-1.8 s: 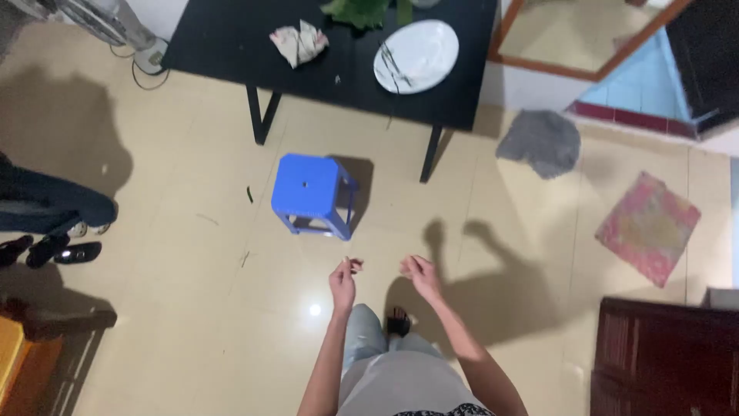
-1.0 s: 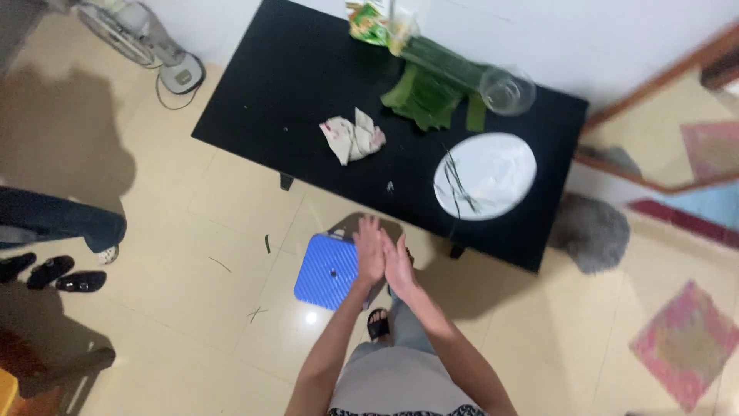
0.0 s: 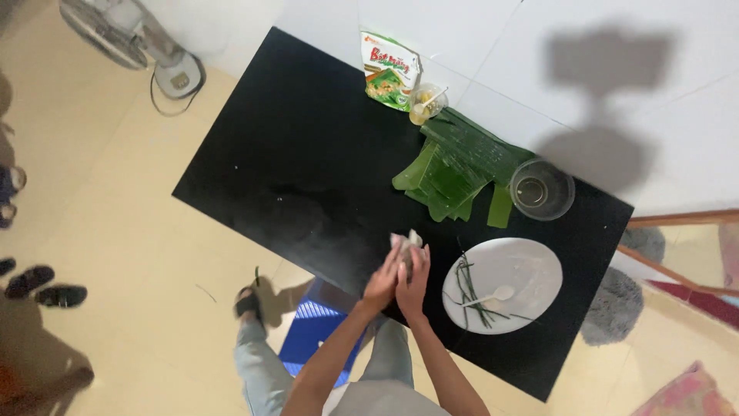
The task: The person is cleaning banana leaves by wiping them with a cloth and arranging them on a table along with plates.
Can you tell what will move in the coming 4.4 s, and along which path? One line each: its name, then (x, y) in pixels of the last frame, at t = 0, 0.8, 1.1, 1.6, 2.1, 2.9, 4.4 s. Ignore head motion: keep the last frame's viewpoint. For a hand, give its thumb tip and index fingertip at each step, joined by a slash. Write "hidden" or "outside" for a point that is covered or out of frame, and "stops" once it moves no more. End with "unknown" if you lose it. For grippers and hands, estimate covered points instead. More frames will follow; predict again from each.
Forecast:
white cloth with pink stripe: (406, 247) (371, 220) (244, 222) (283, 176) (288, 186) stops
white oval plate: (502, 285) (502, 285) (502, 285) (502, 285) (502, 285) (487, 282) (428, 265)
white plastic spoon: (490, 297) (490, 297) (490, 297) (490, 297) (490, 297) (474, 289) (409, 255)
bunch of thin green leaf strips: (470, 292) (470, 292) (470, 292) (470, 292) (470, 292) (470, 292) (400, 251)
blue plastic stool: (321, 339) (321, 339) (333, 306) (336, 301) (348, 311) (353, 318) (353, 318)
left hand: (400, 267)/(401, 247) (326, 296)/(326, 291) (339, 306)/(345, 294) (346, 313)/(347, 302) (371, 331)/(365, 325) (436, 281)/(435, 276) (367, 282)/(362, 289)
right hand: (402, 262)/(411, 245) (352, 223)/(361, 209) (241, 236)/(230, 222) (263, 208)/(288, 174) (395, 285)/(403, 281) (466, 311)/(466, 304) (384, 285)/(406, 273)

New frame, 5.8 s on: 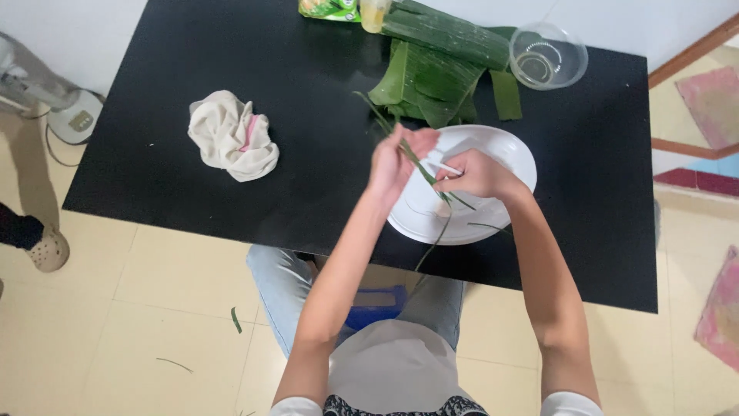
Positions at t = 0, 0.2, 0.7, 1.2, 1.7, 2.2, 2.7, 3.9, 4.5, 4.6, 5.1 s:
white plastic spoon: (445, 168) (456, 170) (493, 134) (460, 93) (514, 205) (485, 180) (425, 158) (536, 228) (448, 207) (427, 196) (422, 207)
bunch of thin green leaf strips: (406, 150) (399, 146) (394, 143) (430, 156) (393, 170) (334, 170) (311, 149) (316, 56) stops
single thin green leaf strip: (487, 225) (487, 225) (487, 225) (487, 225) (488, 219) (487, 189) (408, 160) (507, 212) (431, 181) (398, 185) (380, 207)
left hand: (400, 120)/(420, 129) (372, 104)/(386, 115) (391, 82)/(401, 116) (441, 116)/(457, 140) (401, 127)/(385, 150) (340, 130)/(337, 143) (329, 120)/(317, 117) (335, 60)/(326, 28) (386, 181)/(392, 177) (388, 197)/(393, 188) (366, 213)/(370, 212)
right hand: (439, 190)/(436, 185) (446, 190)/(443, 185) (466, 154)/(470, 151) (441, 116)/(439, 118) (493, 216)/(502, 212) (476, 196)/(486, 195) (411, 168)/(425, 178) (506, 230)/(507, 230) (432, 199)/(431, 204) (404, 195)/(405, 199) (397, 207)/(400, 205)

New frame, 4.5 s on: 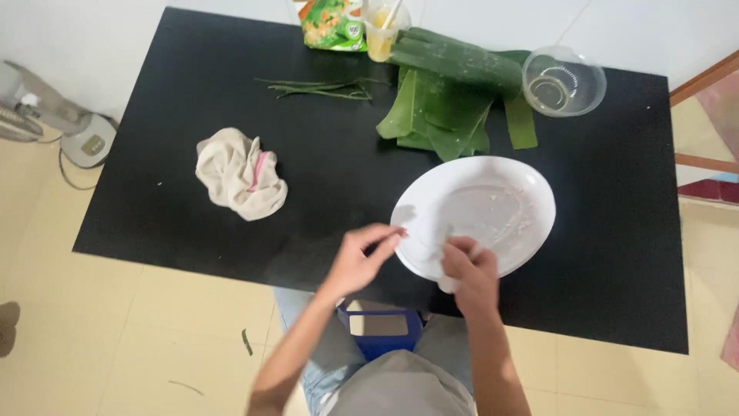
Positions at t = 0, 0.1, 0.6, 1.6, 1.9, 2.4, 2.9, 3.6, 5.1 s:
white oval plate: (473, 218) (473, 218) (473, 218) (457, 221) (433, 227) (433, 233) (437, 230) (439, 232) (424, 232)
white plastic spoon: (464, 263) (442, 253) (438, 263) (536, 257) (514, 272) (524, 289) (473, 252) (476, 252) (420, 190)
single thin green leaf strip: (446, 237) (413, 241) (395, 261) (269, 317) (241, 330) stops
left hand: (398, 235)/(404, 230) (401, 251)/(405, 241) (378, 271)/(382, 270) (205, 282)/(177, 292) (352, 228)/(327, 213) (355, 190)/(349, 187) (388, 244)/(379, 233) (313, 258)/(314, 256) (386, 170)/(381, 177)
right hand: (446, 249)/(445, 254) (417, 247)/(418, 251) (410, 260)/(413, 257) (518, 255)/(518, 268) (505, 268)/(496, 282) (539, 272)/(514, 278) (476, 250)/(473, 250) (484, 253)/(480, 253) (420, 192)/(422, 189)

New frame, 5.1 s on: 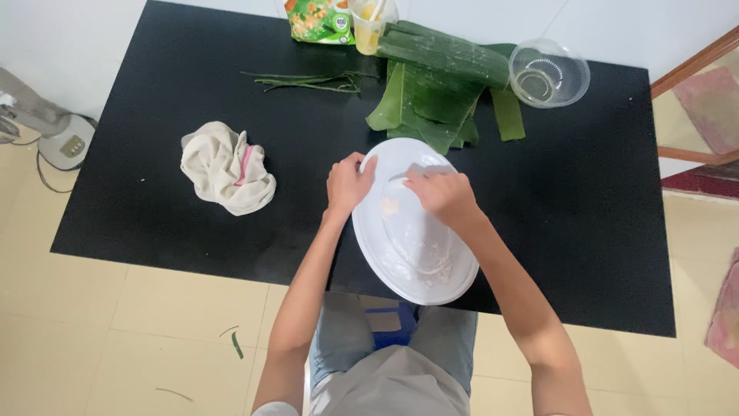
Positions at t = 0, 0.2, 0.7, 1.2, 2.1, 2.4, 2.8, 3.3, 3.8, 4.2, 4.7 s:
white plastic spoon: (410, 178) (404, 178) (397, 188) (413, 245) (406, 252) (403, 239) (405, 250) (395, 223) (400, 226) (401, 238) (405, 249)
right hand: (409, 179)/(412, 177) (404, 179)/(407, 181) (388, 198)/(395, 201) (419, 248)/(419, 245) (416, 252)/(415, 252) (410, 231)/(409, 234) (407, 245)/(412, 255) (364, 240)/(378, 242) (387, 242)/(394, 241) (387, 260)/(394, 257) (392, 270)/(399, 268)

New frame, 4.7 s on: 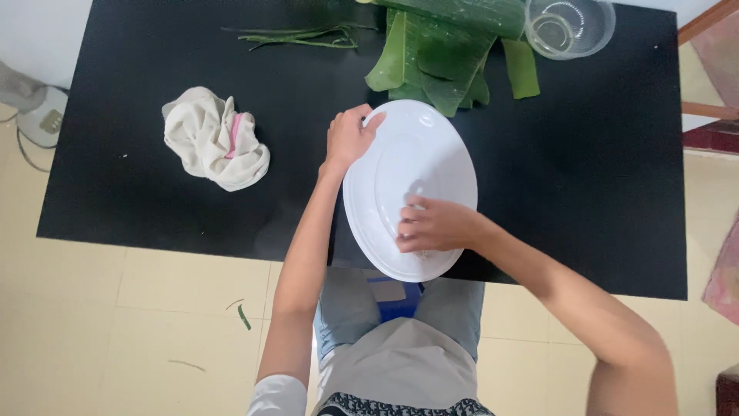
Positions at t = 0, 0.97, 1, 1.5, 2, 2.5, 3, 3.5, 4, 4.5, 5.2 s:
white cloth with pink stripe: (216, 139) (216, 139) (216, 139) (216, 139) (216, 139) (216, 139) (156, 118) (454, 161) (451, 175) (504, 171) (437, 175)
white oval plate: (410, 191) (407, 197) (408, 197) (403, 182) (373, 183) (357, 180) (357, 180) (357, 180) (365, 178) (283, 79) (268, 61)
white plastic spoon: (413, 220) (451, 237) (450, 238) (439, 186) (390, 180) (376, 176) (376, 176) (298, 65) stops
left hand: (380, 114)/(374, 128) (347, 136)/(346, 155) (348, 136)/(346, 155) (331, 145)/(333, 164) (290, 164)/(298, 179) (252, 159)/(235, 173) (160, 149)/(131, 128) (441, 203)/(440, 163) (286, 141)/(277, 149) (200, 89)/(203, 96) (358, 210)/(351, 206)
right hand: (399, 241)/(406, 239) (468, 232)/(463, 229) (467, 233)/(463, 231) (440, 187)/(443, 180) (414, 184)/(422, 184) (386, 189)/(401, 196) (385, 193)/(396, 189) (437, 168)/(433, 154) (495, 160)/(460, 134) (487, 183)/(493, 158) (429, 185)/(443, 165)

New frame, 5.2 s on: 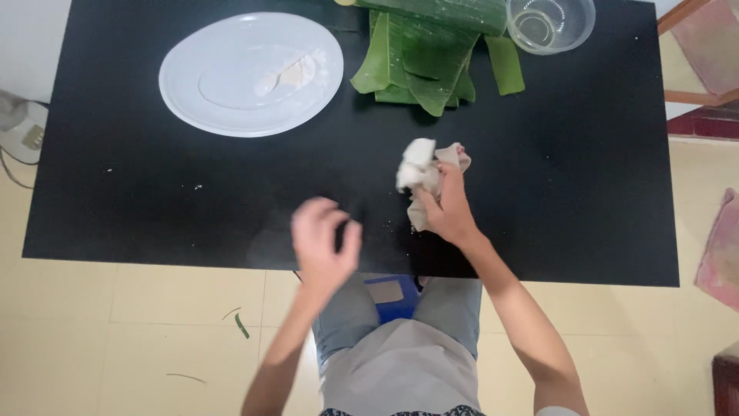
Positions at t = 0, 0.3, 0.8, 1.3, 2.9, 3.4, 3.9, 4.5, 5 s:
white cloth with pink stripe: (427, 179) (420, 183) (416, 174) (401, 190) hidden (373, 250) (395, 199) (725, 261) (361, 172)
left hand: (349, 221)/(343, 217) (382, 244)/(367, 229) (381, 238)/(361, 219) (371, 246)/(356, 230) unknown
right hand: (420, 190)/(433, 169) (418, 218)/(439, 182) (425, 210)/(438, 179) (413, 225)/(417, 199) (416, 158)/(419, 153) (359, 190)/(345, 179) (375, 215)/(368, 190) outside (343, 179)/(331, 154)

